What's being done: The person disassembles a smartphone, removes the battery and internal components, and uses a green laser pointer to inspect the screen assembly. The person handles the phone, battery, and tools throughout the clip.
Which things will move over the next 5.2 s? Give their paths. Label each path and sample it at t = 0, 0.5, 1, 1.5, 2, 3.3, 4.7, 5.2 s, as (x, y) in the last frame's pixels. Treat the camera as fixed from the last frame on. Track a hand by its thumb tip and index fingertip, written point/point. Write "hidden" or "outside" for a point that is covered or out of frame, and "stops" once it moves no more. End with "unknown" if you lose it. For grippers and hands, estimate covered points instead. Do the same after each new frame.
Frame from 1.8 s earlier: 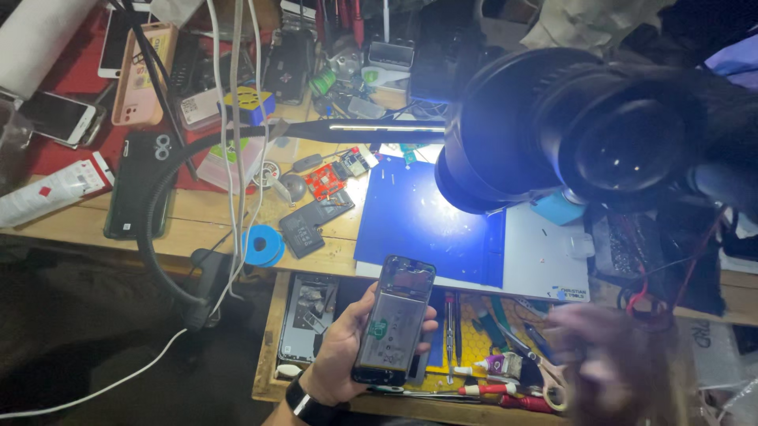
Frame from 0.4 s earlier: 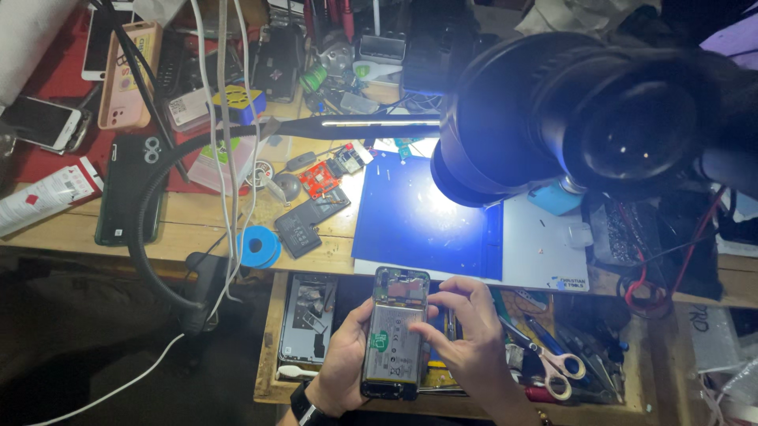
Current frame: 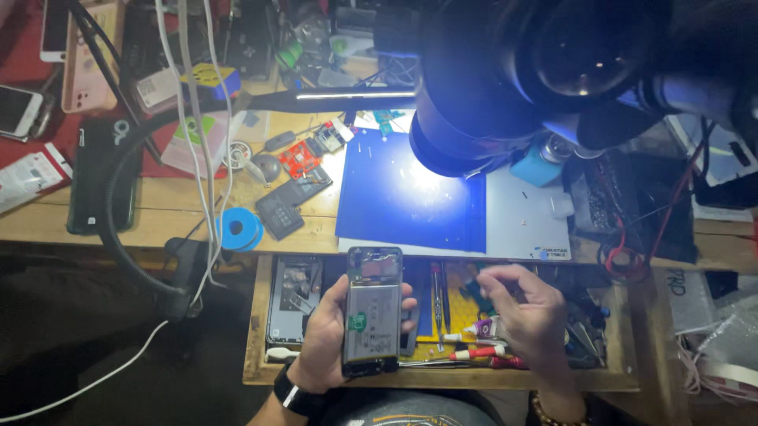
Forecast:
opened smartphone frame: (373, 311) (335, 329) (340, 337) (351, 351) (347, 347) (344, 344) (334, 347) (337, 347)
silver phone battery with green tab: (373, 322) (336, 342) (340, 348) (350, 361) (347, 358) (344, 356) (333, 359) (337, 357)
green phone motherboard: (375, 266) (333, 282) (337, 290) (353, 304) (352, 300) (346, 298) (335, 302) (339, 300)
silver screwdriver with red cap: (437, 302) (437, 302) (437, 302) (450, 300) (447, 293) (467, 310) hidden hidden
metal tweezers: (445, 297) (445, 297) (445, 297) (445, 297) (445, 297) (445, 297) (445, 324) (460, 299)
left hand: (342, 276)/(395, 275) (295, 290)/(360, 285) (301, 294)/(358, 291) (317, 299)/(359, 277) (316, 293)/(353, 272) (315, 293)/(352, 273) (302, 294)/(343, 274) (304, 294)/(346, 272)
right hand: (483, 278)/(484, 271) (463, 326)/(462, 313) (428, 313)/(441, 292) (436, 320)/(451, 278) (436, 303)/(458, 266) (460, 313)/(467, 311) (444, 334)/(438, 309) (448, 307)/(451, 293)

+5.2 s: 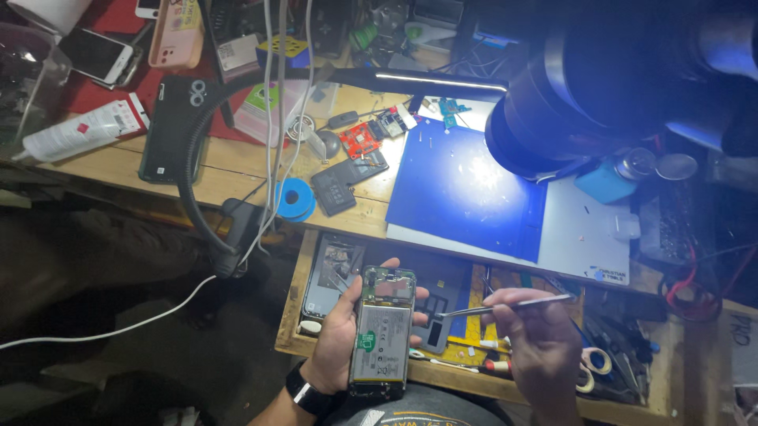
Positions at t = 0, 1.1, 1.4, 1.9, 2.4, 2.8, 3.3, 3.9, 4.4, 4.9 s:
opened smartphone frame: (383, 333) (390, 332) (391, 332) (393, 334) (402, 340) (403, 346) (407, 346) (374, 316) (376, 309) (395, 301)
silver phone battery with green tab: (381, 343) (389, 344) (390, 344) (393, 346) (401, 349) (402, 353) (406, 352) (375, 327) (376, 319) (394, 312)
green phone motherboard: (390, 286) (395, 286) (397, 284) (399, 286) (410, 288) (421, 289) (421, 289) (457, 284) (443, 290) hidden
metal tweezers: (507, 306) (451, 315) (453, 316) (454, 316) (455, 318) (456, 321) (473, 291) (505, 293) (472, 298) (486, 304)
left hand: (357, 275)/(399, 261) (361, 276)/(402, 259) (362, 276)/(404, 259) (364, 277)/(406, 260) (374, 277)/(418, 264) (391, 284)/(424, 271) (397, 284)/(429, 275) (342, 266)/(384, 251) (337, 258)/(400, 268) (359, 262)/(417, 267)
right hand: (501, 312)/(507, 298) (462, 333)/(456, 314) (464, 332)/(458, 314) (466, 335)/(459, 315) (464, 334)/(459, 318) (463, 338)/(459, 320) (449, 295)/(446, 281) (476, 295)/(482, 280) (456, 299)/(466, 282) (482, 312)/(494, 296)

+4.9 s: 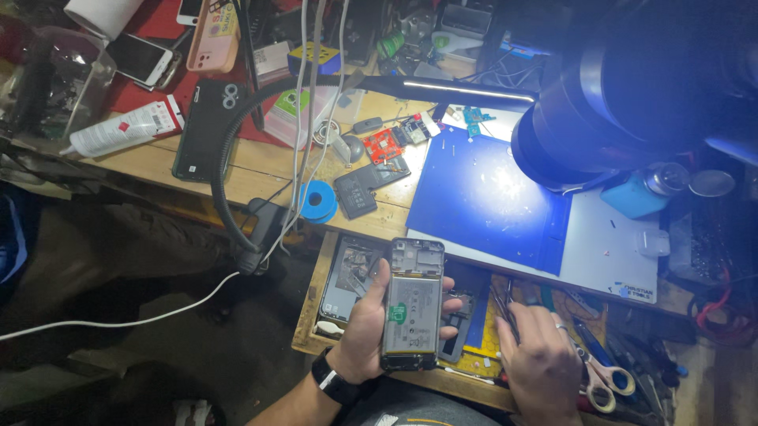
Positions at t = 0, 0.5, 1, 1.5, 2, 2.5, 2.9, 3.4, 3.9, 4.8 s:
opened smartphone frame: (413, 304) (416, 286) (416, 277) (424, 291) (424, 310) (403, 320) (408, 318) (379, 299) (394, 300) (417, 302)
silver phone battery with green tab: (412, 315) (420, 293) (421, 288) (424, 305) (424, 324) (458, 329) (459, 322) (470, 296) (452, 294) hidden
metal tweezers: (506, 312) (523, 319) stops
left hand: (379, 264)/(437, 272) (383, 269)/(434, 262) (387, 274)/(429, 256) (393, 286)/(445, 285) (391, 300)/(442, 315) (367, 282)/(417, 289) (369, 276)/(429, 285) (333, 257)/(402, 265) (356, 257)/(418, 263) (387, 262)/(435, 271)
right hand: (500, 320)/(513, 305) (409, 341)/(426, 305) (422, 336)/(431, 297) (416, 339)/(427, 352) (413, 356)/(417, 372) (491, 337)/(488, 352) (472, 333)/(482, 303) (478, 309)/(490, 291) (454, 324)/(445, 300) (426, 290)/(430, 280)

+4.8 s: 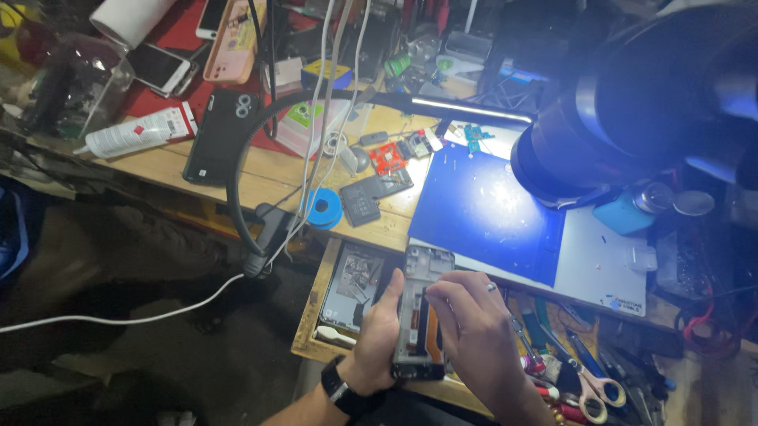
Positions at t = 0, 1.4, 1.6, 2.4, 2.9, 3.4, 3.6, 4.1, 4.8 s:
opened smartphone frame: (422, 312) (440, 322) (444, 324) (387, 319) stops
metal tweezers: (523, 332) (523, 332) (523, 332) (523, 332) (539, 325) (508, 335) stops
left hand: (393, 273)/(440, 282) (420, 274)/(460, 297) (415, 273)/(465, 292) (354, 285)/(411, 288) (357, 293)/(409, 290) stops
right hand: (432, 299)/(436, 290) (453, 298)/(457, 288) (440, 320)/(450, 311) (565, 390)/(568, 380) (552, 351)/(566, 347) (673, 422)/(677, 412) (669, 411)/(676, 404) outside/(623, 410) (614, 422)/(621, 405)

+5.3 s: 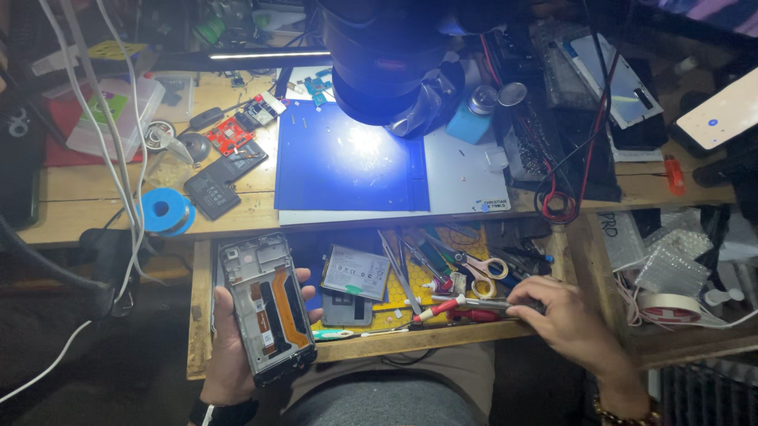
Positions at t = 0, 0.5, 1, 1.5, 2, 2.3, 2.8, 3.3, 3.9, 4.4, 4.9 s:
opened smartphone frame: (268, 308) (268, 307) (269, 306) (271, 307) (272, 306) (273, 305) (284, 285) (286, 289) (286, 290) (283, 290) (293, 292)
silver craft knife: (495, 305) (473, 284) (536, 257) (537, 252) (546, 251) (557, 254) (444, 291) (296, 304) (279, 303) (299, 338) (355, 303)
left hand: (215, 288)/(285, 267) (213, 289)/(282, 266) (216, 287)/(285, 266) (218, 285)/(291, 267) (217, 284)/(288, 265) (218, 284)/(288, 263) (224, 263)/(301, 243) (234, 267)/(301, 244) (241, 265)/(301, 249) (234, 267)/(296, 251) (244, 269)/(306, 255)
right hand: (508, 309)/(512, 301) (466, 295)/(465, 277) (536, 261)/(537, 240) (540, 263)/(539, 246) (546, 255)/(547, 240) (556, 263)/(560, 247) (461, 307)/(451, 284) (315, 324)/(296, 299) (302, 323)/(280, 297) (311, 354)/(299, 336) (351, 296)/(328, 280)

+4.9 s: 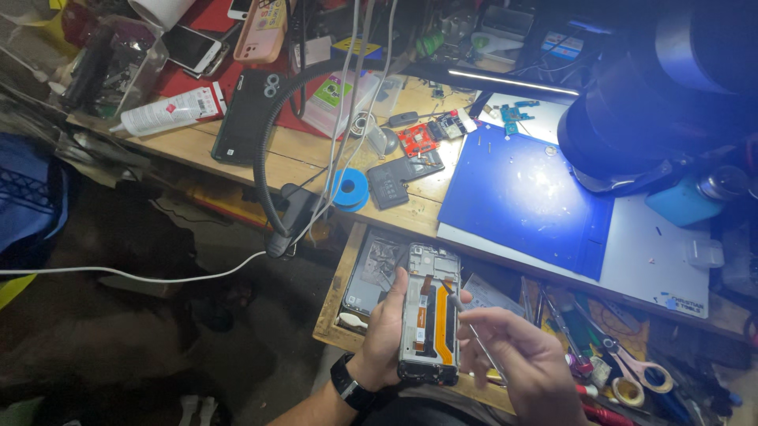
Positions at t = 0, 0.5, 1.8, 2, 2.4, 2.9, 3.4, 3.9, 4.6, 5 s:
opened smartphone frame: (430, 314) (442, 321) (457, 340) (457, 338) stops
silver craft knife: (488, 353) (461, 334) (508, 388) (504, 391) (500, 392) (487, 402) (491, 412) (487, 393) (480, 406) (483, 407)
left hand: (394, 272)/(452, 282) (409, 279)/(461, 289) (441, 304)/(454, 286) (451, 315)/(456, 292) (452, 311)/(459, 297) (451, 310)/(458, 297) (450, 309)/(459, 295) (448, 309)/(462, 291) stops
right hand: (485, 343)/(465, 315) (464, 345)/(478, 318) (479, 361)/(485, 349) (476, 360)/(483, 350) (472, 362)/(480, 354) (466, 368)/(473, 359) (468, 376)/(474, 368) (462, 364)/(470, 352) (456, 371)/(463, 359) (457, 370)/(464, 359)

